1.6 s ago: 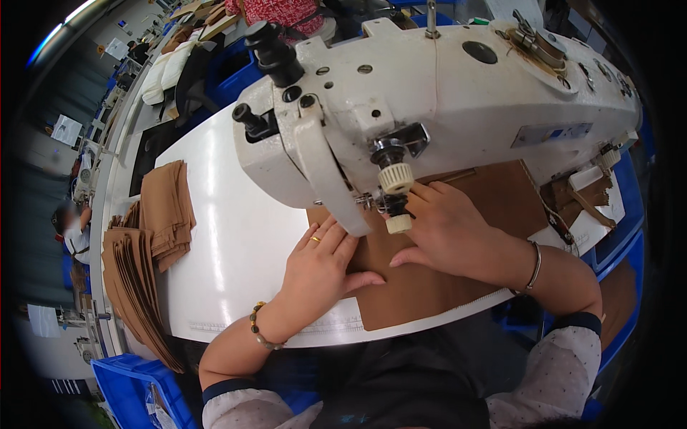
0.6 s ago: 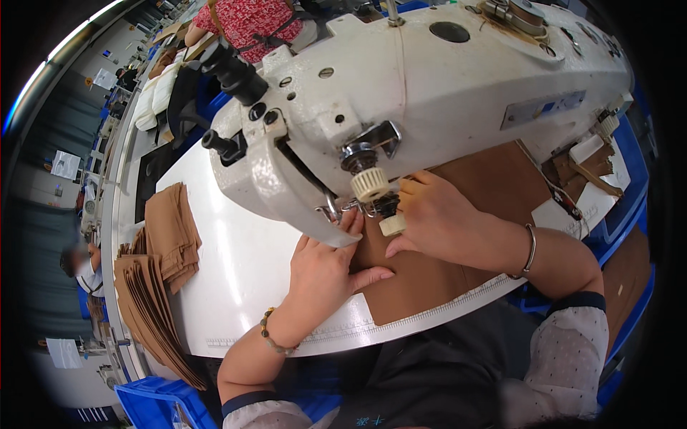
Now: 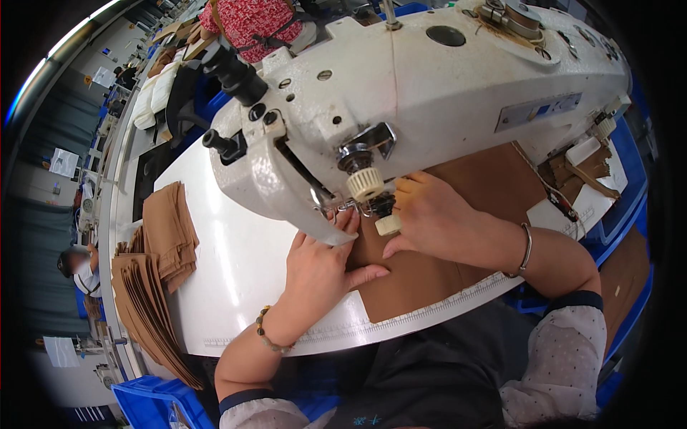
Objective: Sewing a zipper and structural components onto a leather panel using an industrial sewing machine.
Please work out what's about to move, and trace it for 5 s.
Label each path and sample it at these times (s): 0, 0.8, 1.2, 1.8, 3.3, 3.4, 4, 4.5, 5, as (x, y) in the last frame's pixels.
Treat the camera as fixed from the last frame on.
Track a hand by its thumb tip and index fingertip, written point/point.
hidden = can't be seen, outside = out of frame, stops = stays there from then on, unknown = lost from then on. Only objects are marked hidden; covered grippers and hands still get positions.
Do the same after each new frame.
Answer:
large brown panel with zipper: (438, 238) (429, 237) (429, 236) (429, 231) (429, 214) (428, 214) (427, 283) (422, 288) (424, 288)
red-handled thread snips: (562, 206) (562, 206) (562, 206) (562, 206) (557, 201) (550, 201) (592, 226) (452, 246) (390, 236)
left hand: (382, 274)/(349, 227) (385, 269)/(353, 224) (387, 272)/(354, 223) (382, 262)/(353, 208) (390, 307)/(379, 247) (386, 305)/(380, 252) (377, 345)/(391, 322) (381, 352)/(390, 330) (380, 342)/(389, 328)
right hand: (393, 258)/(382, 195) (409, 168)/(405, 152) (405, 184)/(411, 172) (388, 237)/(400, 218) (548, 216)/(551, 200) (552, 217)/(553, 200) (591, 221)/(593, 221) (449, 251)/(451, 227) (409, 233)/(400, 223)

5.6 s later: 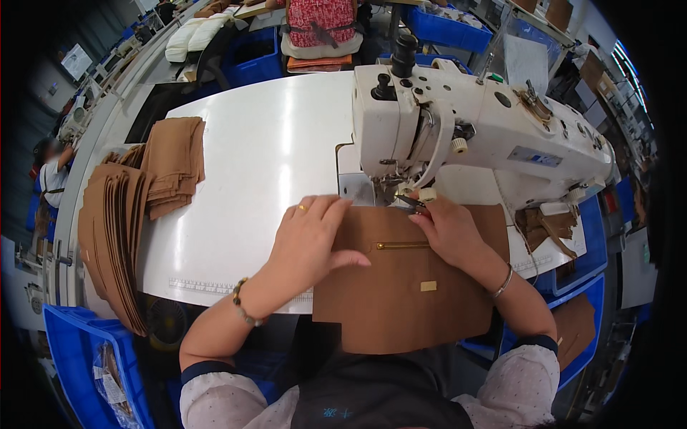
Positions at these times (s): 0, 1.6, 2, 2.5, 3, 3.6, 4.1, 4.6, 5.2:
large brown panel with zipper: (408, 277) (556, 271) (580, 338) (559, 335) (577, 324) stops
red-handled thread snips: (414, 205) hidden (513, 233) stops
brown zipper with brass teeth: (557, 239) (557, 239) (557, 239) (557, 239) (557, 239) (566, 263) (395, 279) (383, 283) (382, 275)
left hand: (363, 264)/(350, 212) (350, 241)/(355, 216) (349, 236)/(351, 212) (342, 234)/(340, 212) (353, 237)/(353, 222) (366, 241)/(370, 211) (359, 201)/(351, 197) (351, 206)/(364, 183) (336, 188)/(341, 172)
right hand: (414, 217)/(422, 205) (555, 320)/(558, 314) (586, 348)/(601, 345) (544, 330)/(569, 326) (570, 288)/(578, 282) (576, 265)/(581, 255) (400, 281)/(395, 276) (396, 281)/(387, 274) (388, 267)/(381, 261)

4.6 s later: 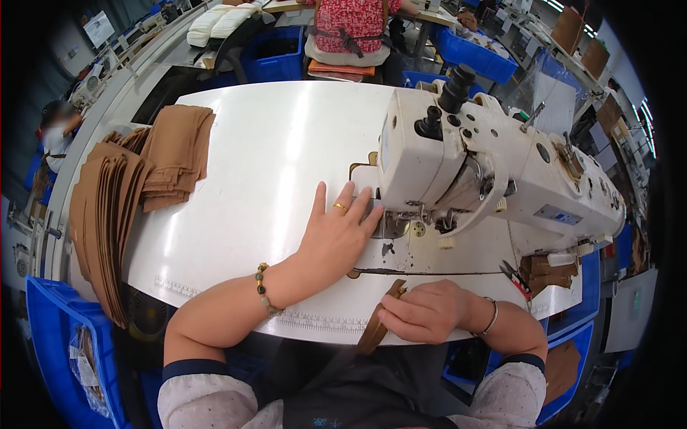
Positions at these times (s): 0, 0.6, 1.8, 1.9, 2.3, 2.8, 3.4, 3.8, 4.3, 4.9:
brown zipper with brass teeth: (380, 319) (379, 308) (375, 310) (377, 310) (381, 325) (403, 318) (408, 311) (410, 310) (414, 317) (424, 308)
small brown fabric piece: (179, 140) (179, 140) (187, 136) (209, 132) (341, 290) (368, 301) (375, 300) (378, 300) (388, 303) (396, 291)
left hand: (357, 230)/(374, 208) (344, 210)/(352, 194) (175, 133)/(177, 136) (198, 130)/(212, 128) (309, 313)/(323, 292) (341, 316)/(340, 307) (346, 268)/(359, 246) (353, 271)/(376, 240) (366, 279)/(376, 242) (374, 262)/(375, 233)
right hand: (393, 318)/(385, 310) (387, 300)/(380, 294) (386, 288)/(381, 281) (390, 286)/(387, 282) (395, 287)/(392, 281) (386, 275)/(384, 258) (387, 276)/(388, 250) (395, 262)/(390, 250) (402, 260)/(393, 246) (403, 240)/(394, 229)

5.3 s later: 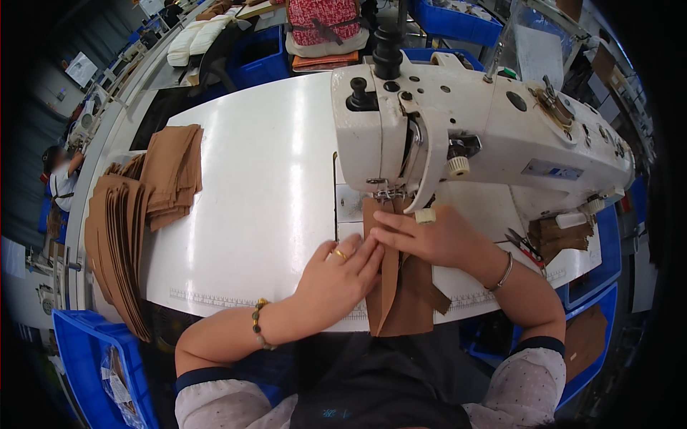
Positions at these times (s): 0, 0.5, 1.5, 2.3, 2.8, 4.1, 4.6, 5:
brown zipper with brass teeth: (429, 290) (445, 291) (415, 325) (395, 277) (394, 274) (398, 274) stops
left hand: (369, 277)/(375, 243) (364, 335)/(375, 325) (377, 264)/(376, 220) (365, 266)/(369, 221) (368, 267)/(370, 227) (375, 276)/(376, 230) (380, 274)/(375, 227) (382, 273)/(381, 226)
right hand: (398, 237)/(383, 227) (407, 330)/(390, 322) (400, 315)/(407, 283) (391, 257)/(379, 243) (396, 245)/(383, 228) (404, 259)/(391, 235) (402, 257)/(387, 229) (410, 257)/(396, 230)

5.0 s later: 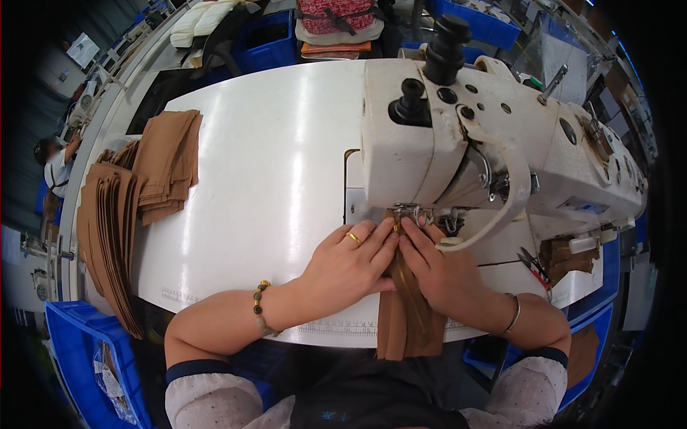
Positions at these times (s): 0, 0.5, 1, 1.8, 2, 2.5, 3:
brown zipper with brass teeth: (408, 284) (412, 283) (406, 274) (397, 274) (397, 273) (395, 275) (391, 275)
small brown fabric piece: (411, 286) (413, 283) (415, 279) (422, 272) (421, 272) (418, 279) (415, 280)
left hand: (388, 285)/(391, 236) (388, 278)/(393, 230) (384, 273)/(401, 240) (375, 331)/(391, 306) (372, 333)/(390, 310) (382, 341)/(390, 315) (374, 347)/(381, 338)
right hand: (419, 270)/(407, 241) (419, 262)/(406, 233) (423, 282)/(425, 255) (396, 347)/(390, 345) (394, 348)/(388, 345) (403, 307)/(412, 284) (389, 305)/(389, 239)

